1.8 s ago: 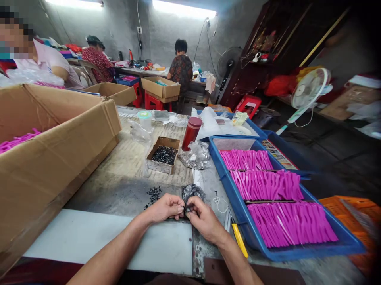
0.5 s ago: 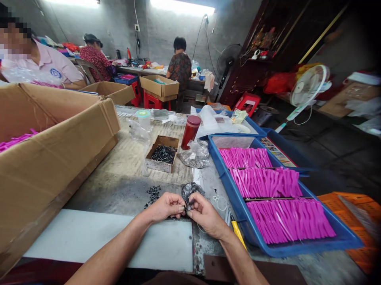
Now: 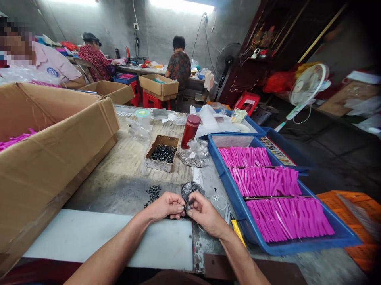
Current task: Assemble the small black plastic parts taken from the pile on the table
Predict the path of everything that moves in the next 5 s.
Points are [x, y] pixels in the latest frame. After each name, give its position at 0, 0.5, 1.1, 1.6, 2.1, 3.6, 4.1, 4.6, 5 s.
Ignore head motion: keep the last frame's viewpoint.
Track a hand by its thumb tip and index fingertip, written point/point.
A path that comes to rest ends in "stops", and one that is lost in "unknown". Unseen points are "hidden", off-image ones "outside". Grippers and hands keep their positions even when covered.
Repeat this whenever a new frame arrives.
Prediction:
small black plastic part: [185, 208] [185, 210] [184, 208] [183, 204] [182, 198] hidden hidden hidden hidden
small thin metal pin tool: hidden hidden hidden hidden [188, 201] [198, 204] hidden hidden hidden
left hand: [186, 208]/[183, 211] [187, 211]/[184, 214] [187, 207]/[184, 211] [185, 205]/[183, 208] [182, 199]/[179, 201] unknown
right hand: [189, 212]/[190, 206] [188, 212]/[189, 207] [186, 210]/[187, 200] [186, 206]/[188, 199] [189, 204]/[189, 194] [198, 207]/[196, 202] [196, 195]/[191, 197] stops

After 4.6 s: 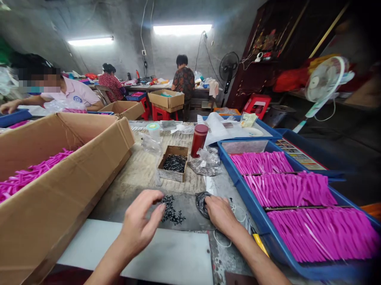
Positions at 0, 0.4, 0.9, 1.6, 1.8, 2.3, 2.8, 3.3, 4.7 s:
small black plastic part: hidden hidden hidden [172, 194] [175, 197] [199, 203] [205, 204] stops
left hand: [159, 206]/[163, 201] [179, 214]/[179, 218] [179, 213]/[181, 215] [172, 197]/[173, 195] [177, 199]/[175, 199] [200, 204]/[198, 204] [206, 206]/[204, 207] [205, 206]/[202, 209] [206, 210]/[203, 216]
right hand: [210, 204]/[207, 207] [210, 204]/[208, 207] [210, 204]/[207, 207] [210, 205]/[204, 204] [210, 205]/[206, 204] [208, 207]/[206, 206] [208, 205]/[207, 206] [208, 203]/[207, 206] [235, 196]/[238, 198]

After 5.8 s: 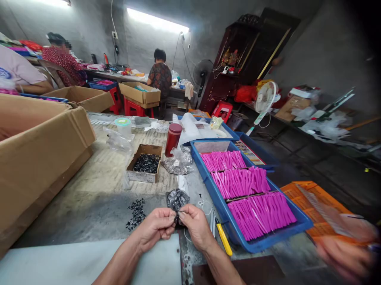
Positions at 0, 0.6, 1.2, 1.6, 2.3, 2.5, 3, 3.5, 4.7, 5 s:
small black plastic part: [176, 215] [177, 216] [177, 215] [177, 215] [176, 215] [167, 203] [144, 161] hidden hidden hidden
small thin metal pin tool: [179, 213] [180, 214] [180, 214] [180, 214] [179, 215] [184, 212] [189, 213] [189, 216] hidden hidden
left hand: [177, 219]/[175, 224] [177, 220]/[175, 225] [177, 220]/[175, 224] [177, 220]/[175, 224] [176, 219]/[173, 223] [166, 204]/[165, 209] [144, 164]/[146, 164] [140, 213]/[144, 218] [143, 214]/[147, 218] [143, 213]/[147, 216]
right hand: [179, 213]/[180, 217] [180, 215]/[181, 220] [180, 216]/[182, 220] [179, 217]/[178, 221] [179, 216]/[176, 216] [185, 216]/[182, 213] [191, 217]/[187, 214] [191, 219]/[187, 217] [179, 205]/[178, 207] [180, 205]/[178, 206]

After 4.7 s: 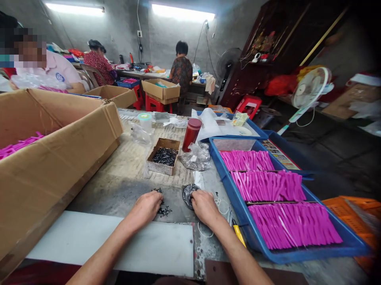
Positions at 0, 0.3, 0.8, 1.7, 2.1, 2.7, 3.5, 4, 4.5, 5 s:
small black plastic part: hidden hidden hidden [187, 197] [188, 199] [189, 201] [190, 204] stops
left hand: [160, 201]/[163, 204] [160, 199]/[163, 203] [166, 200]/[169, 205] [189, 200]/[187, 202] [189, 199]/[187, 203] [189, 203]/[187, 206] [190, 205]/[186, 209] stops
right hand: [194, 198]/[192, 200] [195, 198]/[192, 199] [195, 197]/[192, 199] [199, 200]/[191, 195] [197, 200]/[195, 200] [193, 200]/[193, 204] [194, 202]/[194, 206] stops

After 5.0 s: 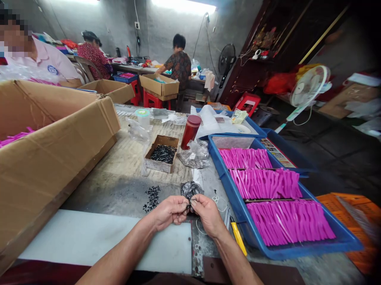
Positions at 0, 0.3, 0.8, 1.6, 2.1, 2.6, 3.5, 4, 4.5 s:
small black plastic part: [189, 203] [189, 203] [189, 204] [187, 202] [165, 168] hidden hidden hidden hidden
small thin metal pin tool: [191, 201] [191, 201] [191, 202] [189, 202] [197, 201] [200, 204] [196, 195] hidden hidden
left hand: [189, 206]/[185, 209] [189, 206]/[186, 209] [189, 207]/[185, 211] [188, 205]/[183, 208] [165, 171]/[163, 175] [160, 184]/[164, 185] [162, 203]/[166, 205] [169, 196]/[175, 199] [171, 197]/[175, 199]
right hand: [191, 201]/[192, 207] [191, 201]/[192, 206] [190, 203]/[192, 207] [188, 203]/[189, 207] [197, 205]/[194, 202] [201, 207]/[198, 204] [198, 197]/[194, 197] stops

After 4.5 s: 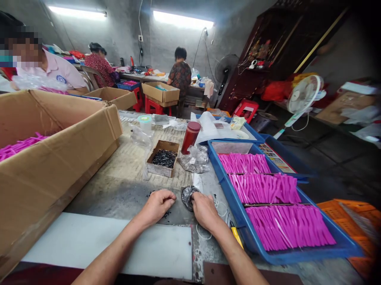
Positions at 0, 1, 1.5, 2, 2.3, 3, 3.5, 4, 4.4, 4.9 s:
small black plastic part: [176, 198] [184, 199] [185, 200] [185, 200] [185, 201] [187, 203] [186, 202] [187, 202] [187, 204] [188, 205]
left hand: [172, 201]/[176, 203] [186, 202]/[185, 202] [186, 202]/[184, 203] [185, 204]/[185, 204] [186, 202]/[185, 203] [187, 203]/[188, 207] [188, 203]/[185, 204] [188, 204]/[186, 206] [189, 206]/[186, 208] [190, 208]/[187, 212]
right hand: [195, 201]/[192, 202] [196, 202]/[191, 203] [195, 201]/[194, 201] [192, 203]/[192, 201] [188, 204]/[189, 201] [188, 205]/[188, 202] stops

